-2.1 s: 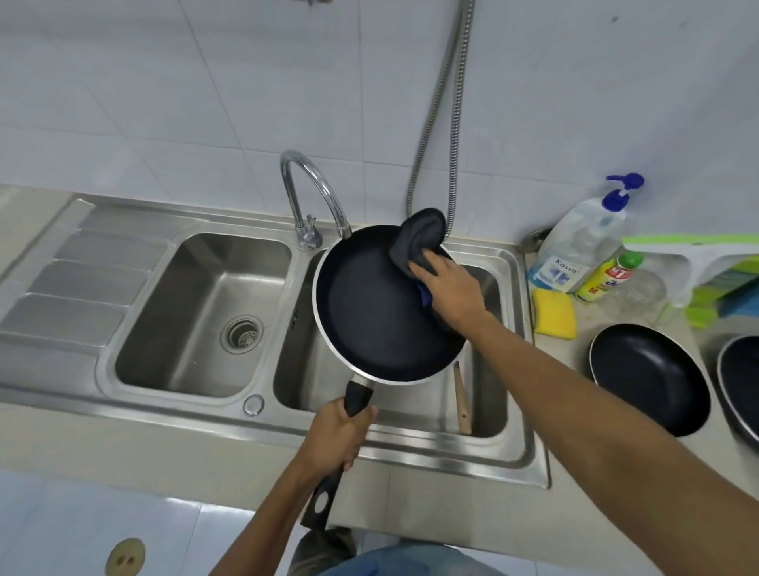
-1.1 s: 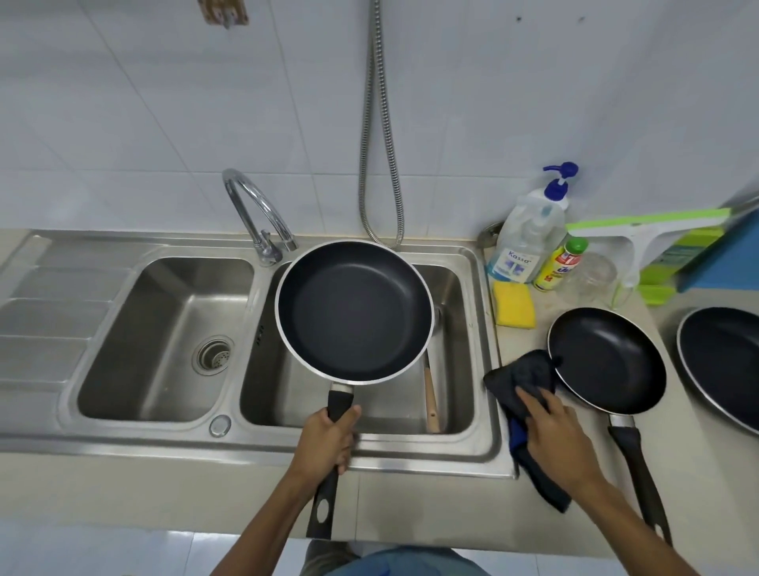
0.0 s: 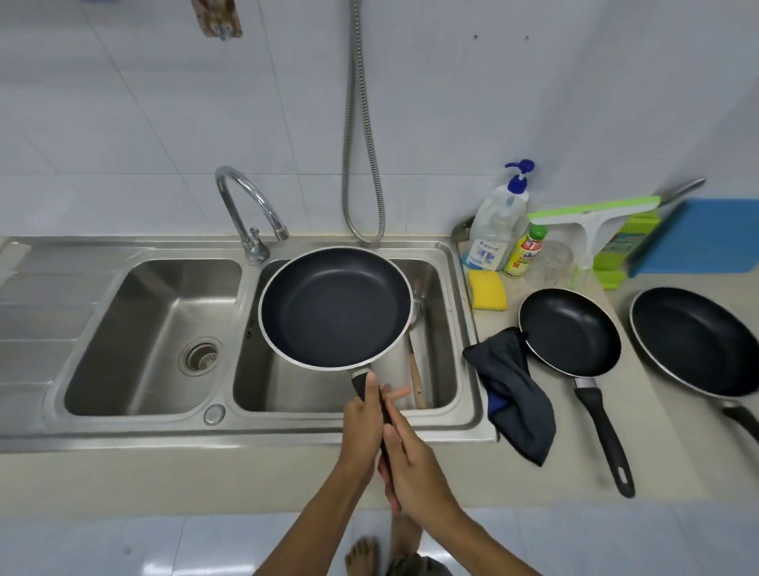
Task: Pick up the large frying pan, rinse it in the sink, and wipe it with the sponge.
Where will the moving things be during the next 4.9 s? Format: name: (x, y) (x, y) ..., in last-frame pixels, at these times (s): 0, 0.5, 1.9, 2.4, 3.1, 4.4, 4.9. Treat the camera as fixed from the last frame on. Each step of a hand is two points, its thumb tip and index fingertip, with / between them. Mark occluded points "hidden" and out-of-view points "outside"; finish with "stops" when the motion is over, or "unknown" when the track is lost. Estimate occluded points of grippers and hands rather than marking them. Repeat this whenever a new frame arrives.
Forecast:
large black frying pan: (337, 309) (377, 304) outside outside outside outside outside
left hand: (371, 373)/(409, 390) (430, 403)/(416, 378) outside outside outside outside outside/(722, 494)
right hand: (387, 424)/(384, 389) (430, 464)/(440, 416) outside outside outside outside outside

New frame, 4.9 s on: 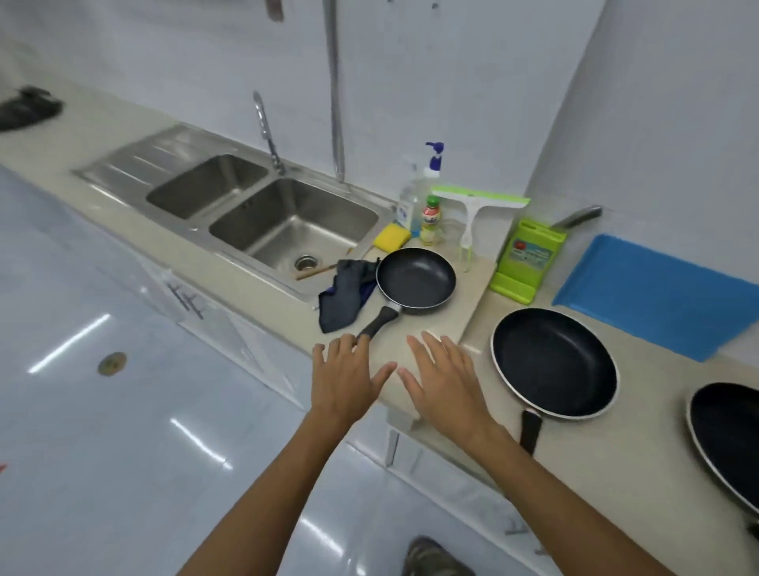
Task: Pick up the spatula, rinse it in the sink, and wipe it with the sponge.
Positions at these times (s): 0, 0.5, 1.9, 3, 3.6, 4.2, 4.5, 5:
metal spatula with wooden handle: (320, 270) (320, 270) (285, 218) (264, 215) (259, 206) (255, 205) (262, 200) (266, 198)
yellow sponge: (391, 238) (391, 238) (391, 238) (393, 230) (319, 188) (336, 183) (313, 170) (308, 157)
left hand: (393, 360)/(364, 346) (273, 271)/(257, 269) (273, 214)/(276, 218) (274, 208)/(274, 214) (274, 198)/(272, 205) (270, 193)/(270, 204) (277, 184)/(284, 197) (280, 182)/(286, 193)
right hand: (404, 370)/(416, 347) (282, 278)/(296, 266) (268, 231)/(268, 230) (379, 235)/(394, 234) (321, 195)/(324, 194) (337, 192)/(342, 189) (316, 174)/(314, 169) (316, 157)/(316, 159)

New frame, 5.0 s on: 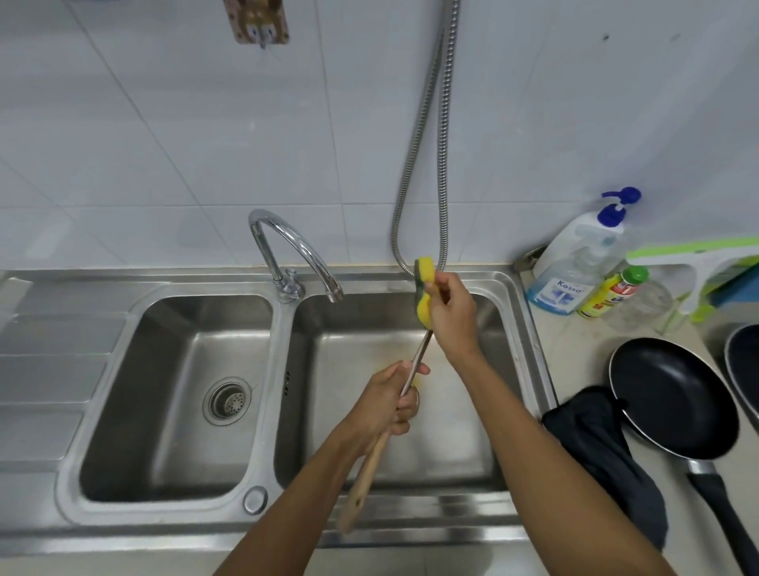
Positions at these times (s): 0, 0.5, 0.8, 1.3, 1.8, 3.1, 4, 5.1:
metal spatula with wooden handle: (397, 401) (388, 405) (393, 417) (372, 410) (381, 410) (402, 406) (398, 423) (400, 440)
yellow sponge: (425, 292) (405, 325) (437, 295) (400, 291) (423, 312) (567, 341) stops
chrome faucet lever: (288, 284) (288, 284) (288, 284) (288, 284) (288, 284) (288, 284) (291, 299) (287, 302)
left hand: (406, 361)/(426, 375) (401, 362)/(414, 378) (403, 381)/(418, 400) (385, 367)/(402, 385) (394, 363)/(402, 387) (401, 381)/(415, 388) (309, 345)/(296, 316) (393, 407)/(397, 417)
right hand: (430, 283)/(428, 283) (421, 324)/(424, 331) (453, 275)/(452, 295) (407, 307)/(403, 296) (424, 314)/(424, 300) (398, 389)/(385, 386) (395, 411)/(385, 420) (388, 439)/(390, 408)

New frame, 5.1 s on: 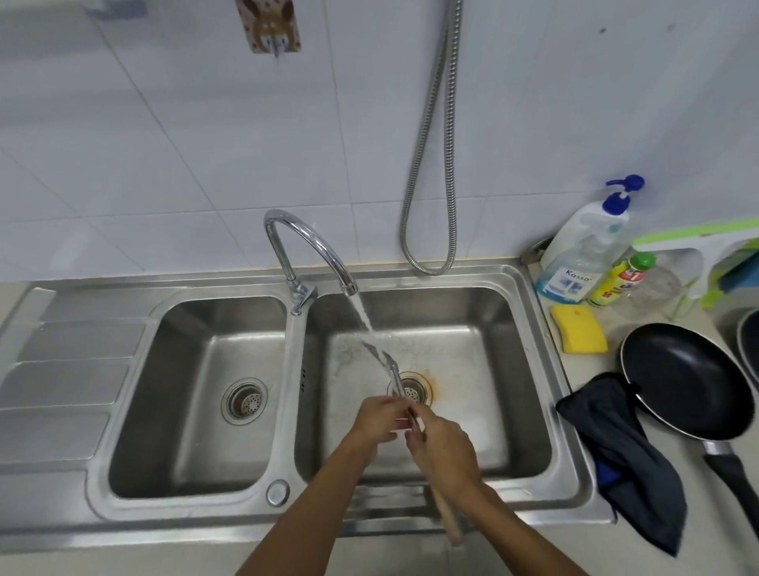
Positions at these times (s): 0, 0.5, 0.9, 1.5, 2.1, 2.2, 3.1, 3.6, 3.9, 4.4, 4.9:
metal spatula with wooden handle: (417, 430) (426, 444) (421, 440) (417, 439) (421, 445) (421, 447) (430, 421) (430, 418) (432, 415) (430, 410) (437, 433)
chrome faucet lever: (302, 300) (302, 300) (302, 300) (302, 300) (302, 300) (302, 300) (306, 298) (305, 287) stops
left hand: (409, 399)/(413, 408) (411, 419)/(418, 422) (414, 419)/(417, 426) (410, 414)/(413, 422) (409, 417)/(416, 422) (407, 421)/(415, 425) (306, 304)/(304, 304) (310, 283)/(311, 288) (317, 269)/(310, 281) (353, 317)/(348, 328) (413, 410)/(421, 412)
right hand: (405, 429)/(406, 400) (418, 446)/(414, 412) (418, 435)/(406, 435) (415, 432)/(403, 440) (417, 444)/(410, 415) (416, 448)/(411, 419) (426, 418)/(422, 420) (426, 413)/(421, 416) (428, 413)/(422, 416) (428, 407)/(422, 412) (428, 422)/(431, 407)

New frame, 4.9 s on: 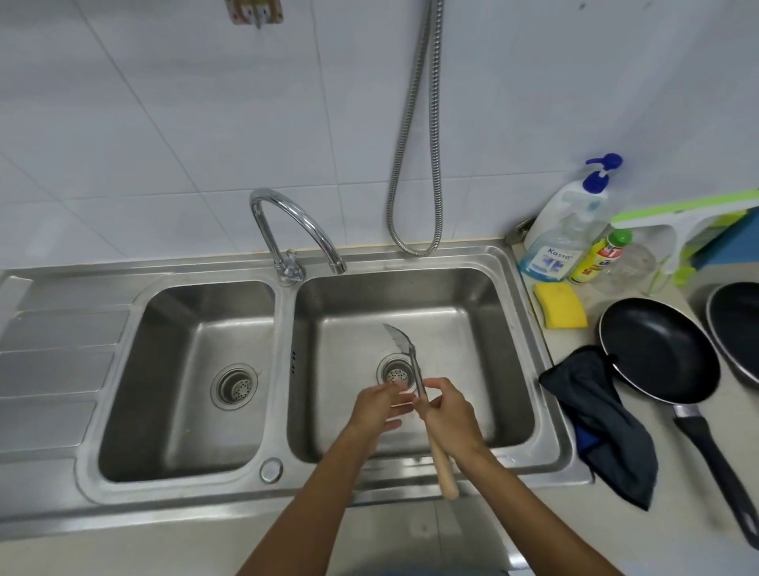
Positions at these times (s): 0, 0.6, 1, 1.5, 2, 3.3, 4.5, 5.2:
dark grey and blue cloth: (602, 422) (602, 422) (602, 422) (560, 411) (470, 281) (455, 269) (484, 278) (501, 257)
metal spatula with wooden handle: (426, 406) (436, 410) (460, 440) (463, 430) (444, 392) (430, 347) (427, 367) (430, 371)
left hand: (402, 386)/(410, 388) (433, 385)/(427, 370) (459, 419)/(449, 405) (481, 410)/(465, 389) (454, 372)/(447, 351) (436, 348)/(434, 335) (439, 347)/(437, 352) (432, 343)/(450, 347)
right hand: (417, 396)/(420, 382) (457, 470)/(456, 432) (562, 448)/(578, 409) (572, 398)/(580, 368) (490, 283)/(505, 271) (468, 260)/(459, 236) (498, 263)/(500, 251) (510, 244)/(515, 224)

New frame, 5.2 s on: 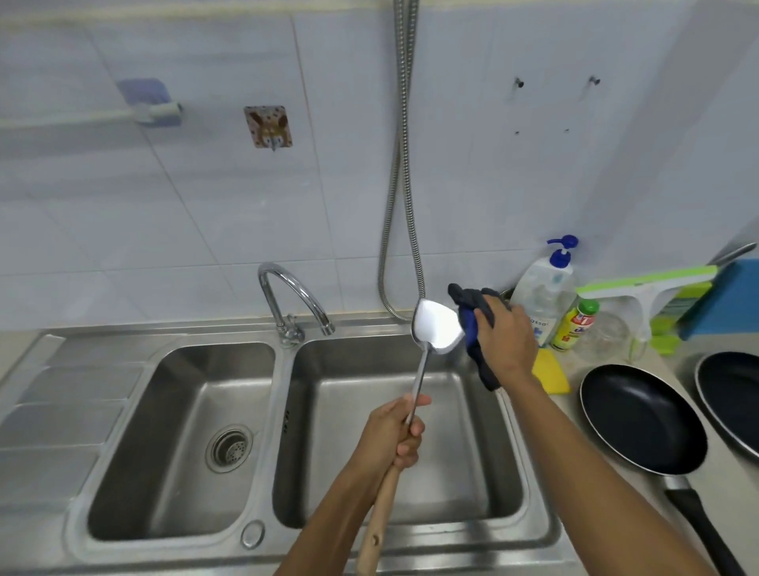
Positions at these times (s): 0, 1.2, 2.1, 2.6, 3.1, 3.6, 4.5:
dark grey and blue cloth: (474, 323) (586, 477) (586, 477) hidden hidden hidden hidden
metal spatula with wooden handle: (406, 428) (394, 417) outside outside outside outside outside
left hand: (408, 400)/(426, 405) (400, 396)/(378, 366) outside outside outside outside outside
right hand: (480, 311)/(486, 294) (405, 491)/(403, 443) outside outside outside outside outside

